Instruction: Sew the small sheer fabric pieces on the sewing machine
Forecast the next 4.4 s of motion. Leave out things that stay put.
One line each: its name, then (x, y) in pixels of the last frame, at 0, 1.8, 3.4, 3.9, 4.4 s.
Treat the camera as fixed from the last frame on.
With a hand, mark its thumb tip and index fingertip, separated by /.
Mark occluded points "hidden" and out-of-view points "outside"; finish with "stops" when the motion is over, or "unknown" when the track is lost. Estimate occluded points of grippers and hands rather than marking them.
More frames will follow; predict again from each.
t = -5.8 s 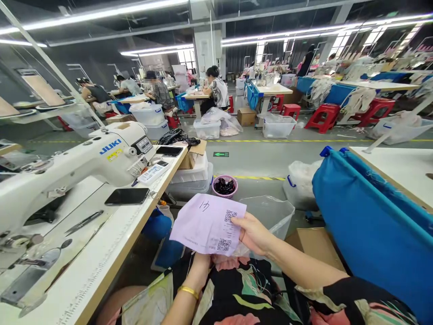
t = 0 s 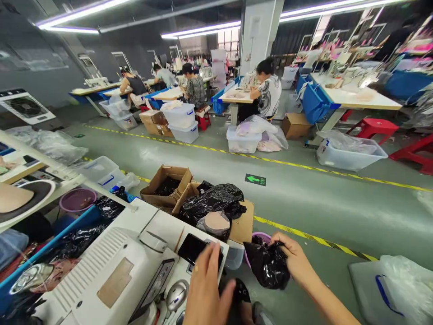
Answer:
loose black plastic bag with sheer pink fabric: (213, 209) (150, 232) (140, 203) hidden hidden
black plastic package with white sticker: hidden (226, 201) (242, 193) (276, 206) outside
left hand: (225, 270)/(218, 241) (175, 212)/(168, 217) (172, 186)/(170, 184) (233, 221)/(223, 202) outside
right hand: (279, 248)/(274, 248) (215, 225)/(209, 225) (263, 176)/(263, 179) (297, 193)/(299, 195) outside/(265, 318)

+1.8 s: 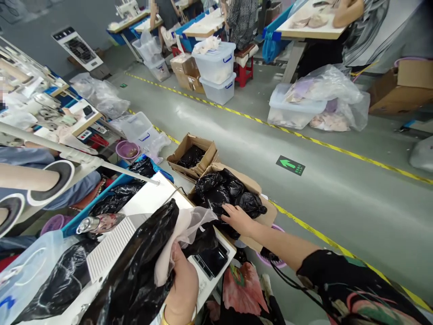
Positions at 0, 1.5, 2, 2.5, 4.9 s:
loose black plastic bag with sheer pink fabric: (145, 262) (130, 239) hidden hidden hidden
black plastic package with white sticker: (245, 200) (266, 201) (309, 230) outside hidden
left hand: (176, 240)/(173, 229) (173, 213)/(176, 196) (246, 235)/(241, 207) outside unknown
right hand: (226, 222)/(221, 220) (308, 202)/(306, 201) (358, 248)/(360, 247) outside unknown

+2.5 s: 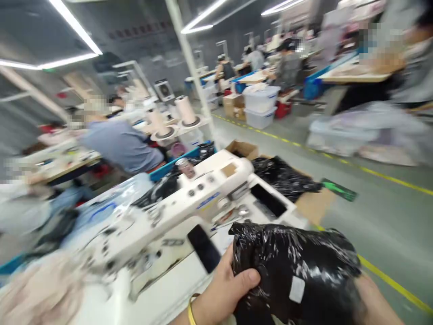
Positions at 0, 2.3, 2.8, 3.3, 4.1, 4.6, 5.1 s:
black plastic package with white sticker: (294, 275) hidden hidden outside (118, 311) outside (104, 319)

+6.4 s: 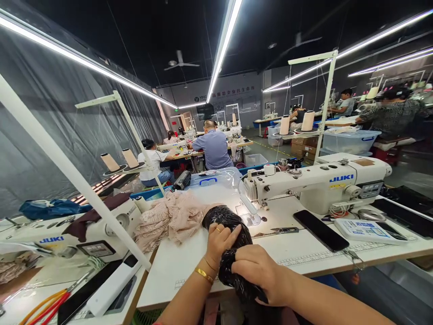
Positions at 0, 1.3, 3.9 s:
black plastic package with white sticker: (233, 248) (278, 241) outside
right hand: (238, 291)/(233, 285) (266, 248)/(262, 239) outside

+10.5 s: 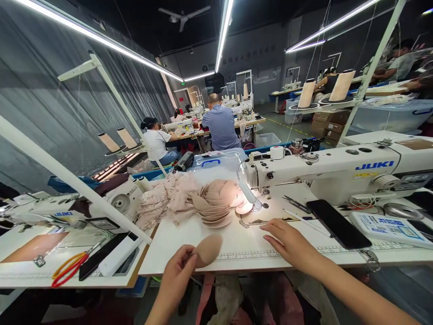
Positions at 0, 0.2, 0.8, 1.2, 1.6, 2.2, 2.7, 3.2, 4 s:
stack of beige foam pads: (218, 202) (218, 202) (214, 201) (216, 200) (212, 203) (209, 201) (208, 200) (208, 200) (213, 197)
beige oval foam pad: (208, 250) (182, 243) (170, 238) stops
beige oval foam pad: hidden hidden hidden hidden hidden hidden (206, 226) (179, 241) (182, 235)
beige oval foam pad: hidden hidden hidden hidden hidden hidden (212, 217) (250, 237) (256, 230)
left hand: (197, 252)/(197, 255) (171, 240)/(166, 235) (198, 219)/(200, 219) (199, 220)/(200, 224) (194, 220)/(198, 224) (193, 218)/(196, 221) (184, 223)/(185, 229) (165, 247)/(159, 252) (189, 213)/(191, 219)
right hand: (268, 235)/(261, 231) (237, 228)/(230, 221) (226, 215)/(225, 219) (229, 217)/(227, 216) (225, 216)/(219, 213) (220, 214)/(218, 218) (228, 219)/(226, 222) (265, 235)/(269, 236) (212, 214)/(212, 219)

